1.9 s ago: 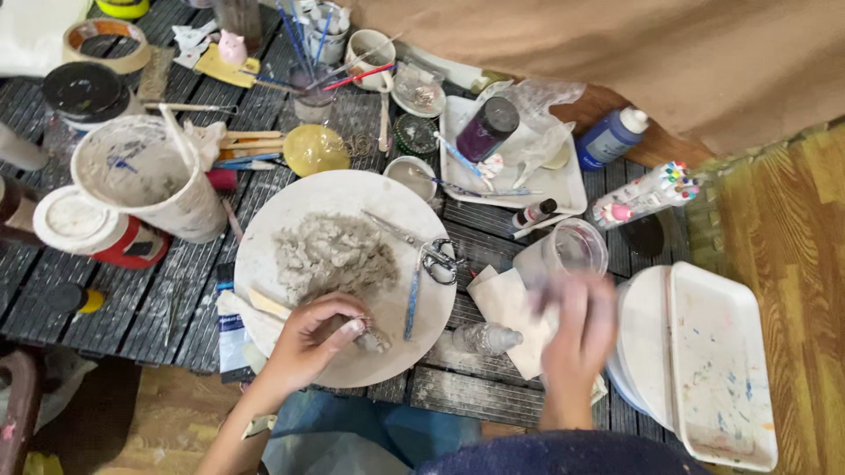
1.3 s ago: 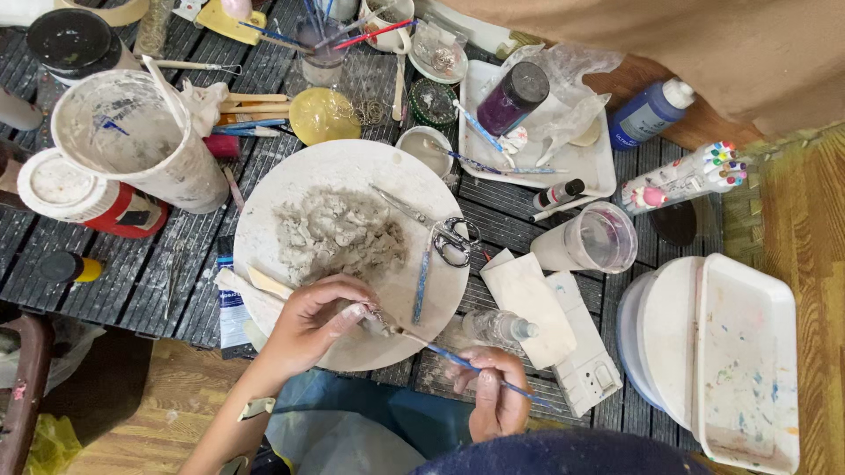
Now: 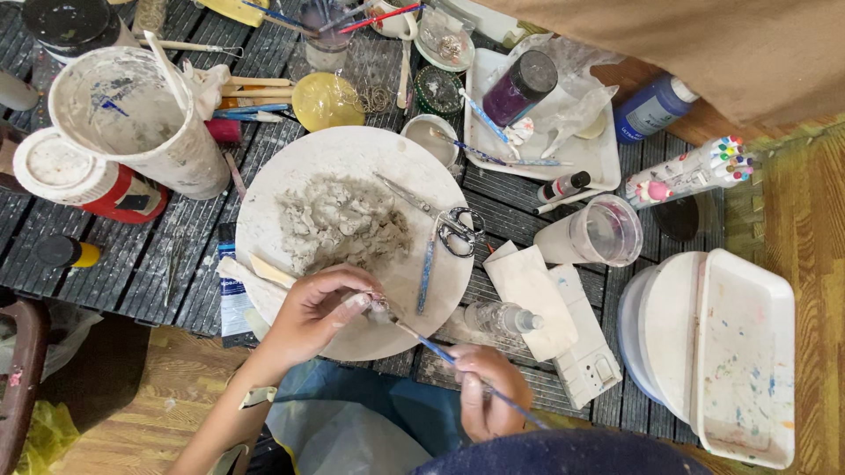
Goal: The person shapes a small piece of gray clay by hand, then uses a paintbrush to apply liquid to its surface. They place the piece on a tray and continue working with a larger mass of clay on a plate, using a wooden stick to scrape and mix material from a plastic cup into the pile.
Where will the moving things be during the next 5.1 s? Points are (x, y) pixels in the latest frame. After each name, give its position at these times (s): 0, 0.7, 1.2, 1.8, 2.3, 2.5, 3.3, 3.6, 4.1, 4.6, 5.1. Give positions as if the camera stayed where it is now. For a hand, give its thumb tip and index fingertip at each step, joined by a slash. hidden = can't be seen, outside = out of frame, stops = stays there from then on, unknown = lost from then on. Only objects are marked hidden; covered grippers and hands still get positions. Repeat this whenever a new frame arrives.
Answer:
blue paintbrush: (462, 368) (447, 373) (462, 365) (467, 357) (487, 360) (473, 358) (474, 344) (473, 343) (495, 356) (488, 365) (439, 323)
left hand: (363, 304)/(373, 296) (363, 304)/(372, 297) (362, 302)/(370, 297) (360, 301)/(368, 296) (359, 299)/(367, 294) (359, 299)/(366, 295) (358, 301)/(365, 296) (357, 303)/(364, 296) (355, 303)/(362, 294) (371, 309)/(376, 297) (379, 319)/(384, 303)
right hand: (471, 368)/(469, 358) (453, 377)/(451, 368) (476, 371)/(469, 361) (480, 361)/(471, 351) (494, 361)/(483, 346) (486, 365)/(476, 350) (488, 345)/(477, 336) (489, 345)/(475, 336) (503, 353)/(490, 344) (499, 372)/(490, 353) (422, 338)/(424, 330)

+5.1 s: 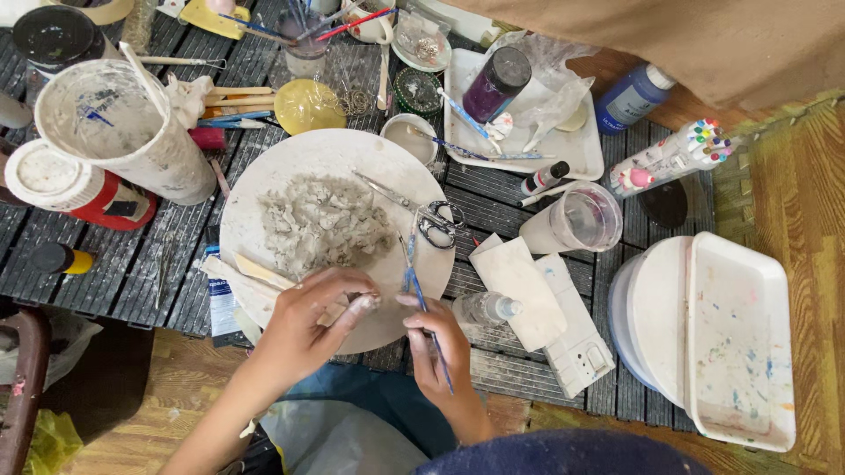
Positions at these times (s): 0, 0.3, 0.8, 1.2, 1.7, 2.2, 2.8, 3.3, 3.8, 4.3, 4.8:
small gray clay piece: (375, 302) (394, 288) (406, 297) (398, 291) (375, 299) (370, 303) (376, 302) (374, 301) (372, 300) (373, 303) (379, 298)
blue paintbrush: (425, 311) (425, 295) (433, 326) (428, 309) (460, 346) (447, 330) (453, 331) (454, 332) (460, 331) (445, 337) (457, 342)
left hand: (363, 307)/(368, 291) (381, 296)/(385, 284) (399, 298)/(404, 293) (389, 291)/(396, 284) (369, 296)/(370, 293) (364, 297)/(369, 287) (363, 300)/(367, 290) (363, 299)/(366, 291) (360, 299)/(364, 291) (360, 297)/(363, 287) (370, 298)/(371, 291)
right hand: (410, 326)/(410, 318) (403, 317)/(414, 303) (409, 339)/(423, 325) (401, 326)/(414, 312) (486, 362)/(472, 351) (471, 331)/(455, 331) (484, 333)/(466, 335) (483, 332)/(466, 334) (489, 332)/(470, 334) (481, 340)/(462, 342) (491, 349)/(474, 350)

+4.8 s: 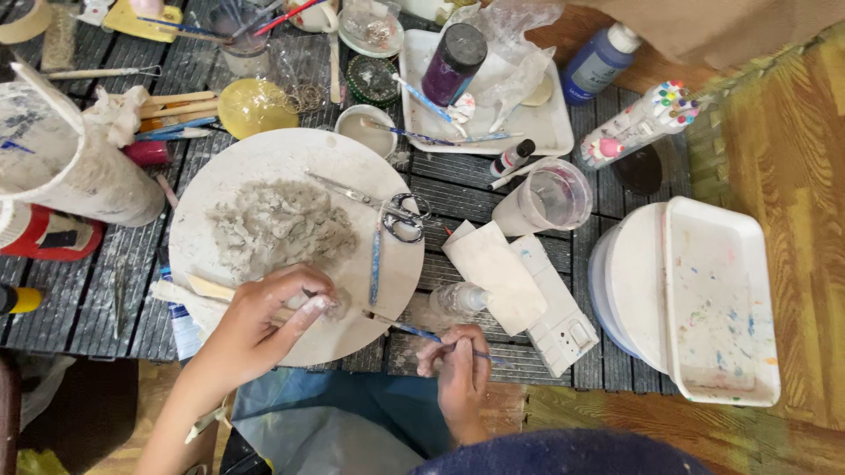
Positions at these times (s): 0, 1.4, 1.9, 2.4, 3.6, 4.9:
small gray clay piece: (335, 305) (676, 277) (660, 266) (654, 273) (638, 254) (638, 254)
blue paintbrush: (430, 336) (777, 315) (750, 308) (746, 313) (744, 316) (403, 271)
left hand: (325, 307)/(326, 299) (714, 270)/(700, 262) (684, 262)/(677, 254) (667, 266)/(662, 256) (611, 255)/(625, 245) (313, 306)/(304, 283)
right hand: (466, 340)/(449, 342) (654, 315)/(686, 317) (641, 301)/(671, 305) (644, 304)/(673, 304) (657, 321)/(667, 313) (394, 311)/(397, 294)

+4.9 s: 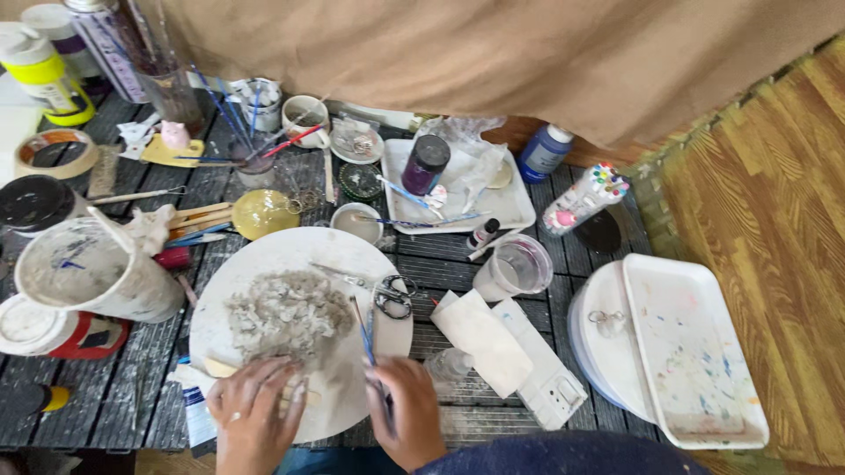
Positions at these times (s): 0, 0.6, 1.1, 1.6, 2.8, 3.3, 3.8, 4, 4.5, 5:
blue paintbrush: (368, 351) (339, 327) (326, 342) stops
large mass of gray clay: (288, 315) (305, 310) (298, 305) (296, 295) (270, 292) (279, 310) (275, 308) (274, 303) (274, 301) (281, 304)
left hand: (300, 389)/(291, 368) (323, 348)/(307, 277) (319, 336)/(300, 285) (319, 340)/(287, 278) (251, 382)/(206, 355) (277, 413)/(233, 381) (281, 410)/(238, 397) (278, 407)/(238, 407) (281, 409)/(240, 405) (294, 412)/(236, 408)
right hand: (372, 390)/(374, 373) (327, 383)/(346, 332) (331, 377)/(351, 326) (324, 380)/(343, 329) (241, 319)/(249, 301) (274, 381)/(273, 313) (259, 379)/(264, 301) (259, 367)/(266, 308) (259, 338)/(258, 304) (225, 378)/(218, 305)

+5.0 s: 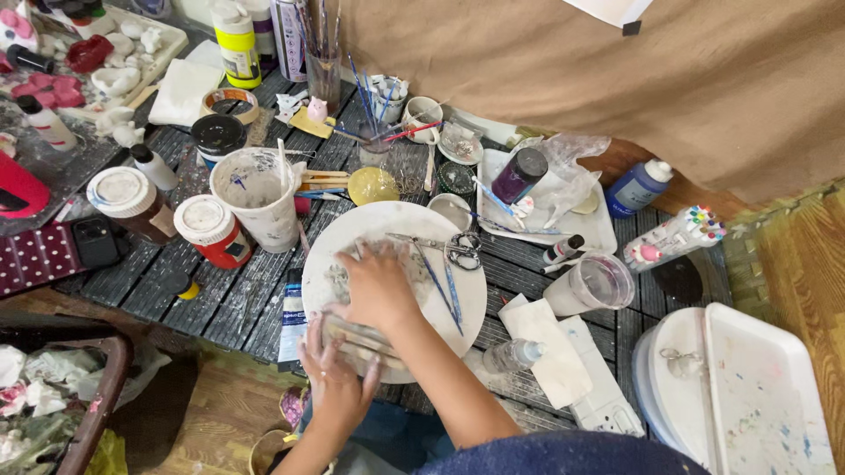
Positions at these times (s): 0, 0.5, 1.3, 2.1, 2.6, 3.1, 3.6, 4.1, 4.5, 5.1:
large mass of gray clay: (370, 274) (377, 279) (385, 282) (380, 296) (371, 300) (364, 306) (365, 299) (373, 294) (415, 294) (415, 294)
flat white sculpting stick: (363, 354) (363, 354) (363, 354) (363, 354) (363, 354) (363, 354) (363, 354) (363, 354) (375, 368) (473, 345)
left hand: (378, 356)/(340, 333) (379, 353)/(343, 327) (388, 350)/(359, 319) (386, 348)/(357, 308) (381, 346)/(351, 315) (373, 355)/(327, 318) (301, 278)/(266, 245) (345, 354)/(334, 326) (336, 358)/(334, 343) (296, 216)/(210, 146)
right hand: (332, 310)/(339, 251) (343, 267)/(354, 264) (398, 279)/(397, 263) (392, 278)/(394, 258) (372, 282)/(378, 266) (374, 268)/(378, 273) (391, 286)/(396, 254) (367, 299)/(384, 254) (392, 334)/(403, 298) (462, 358)/(453, 347)

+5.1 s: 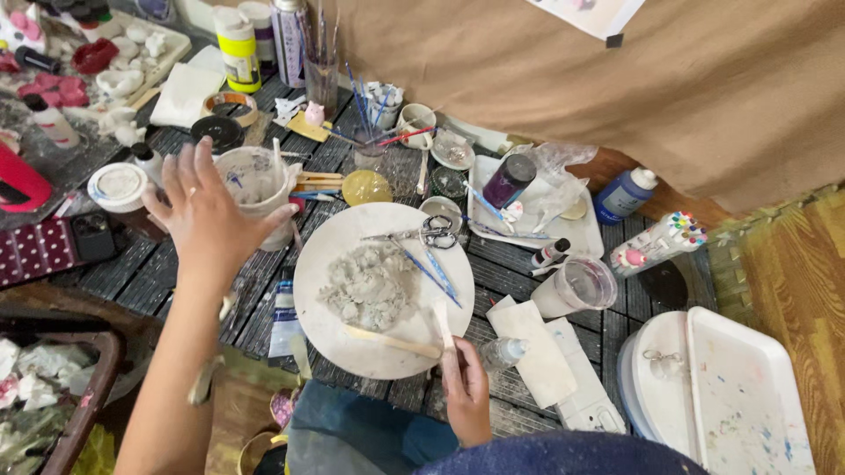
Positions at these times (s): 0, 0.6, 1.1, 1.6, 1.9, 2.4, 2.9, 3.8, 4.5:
clay-stained plastic cup: (256, 194) (349, 291) (361, 265) (291, 211) (236, 284) (275, 303) (337, 303) (342, 314) (372, 319)
long white plastic spoon: (277, 161) (383, 322) (426, 311) (463, 280) (412, 216) (386, 200) stops
flat white sculpting stick: (445, 330) (396, 341) (510, 343) (559, 307) (476, 210) (446, 185) (395, 327) hidden hidden
left hand: (286, 213)/(203, 144) (373, 330)/(318, 295) (371, 299)/(319, 236) (328, 242)/(220, 191) (282, 306)/(146, 292) (319, 334)/(237, 271) (348, 321)/(311, 262) (339, 304)/(327, 271) (335, 298)/(347, 273)
right hand: (447, 355)/(440, 345) (386, 339)/(398, 315) (478, 350)/(481, 344) (519, 327)/(518, 323) (455, 234)/(452, 234) (435, 206)/(440, 199) (426, 343)/(423, 324) (345, 330)/(338, 314) (393, 328)/(379, 327)

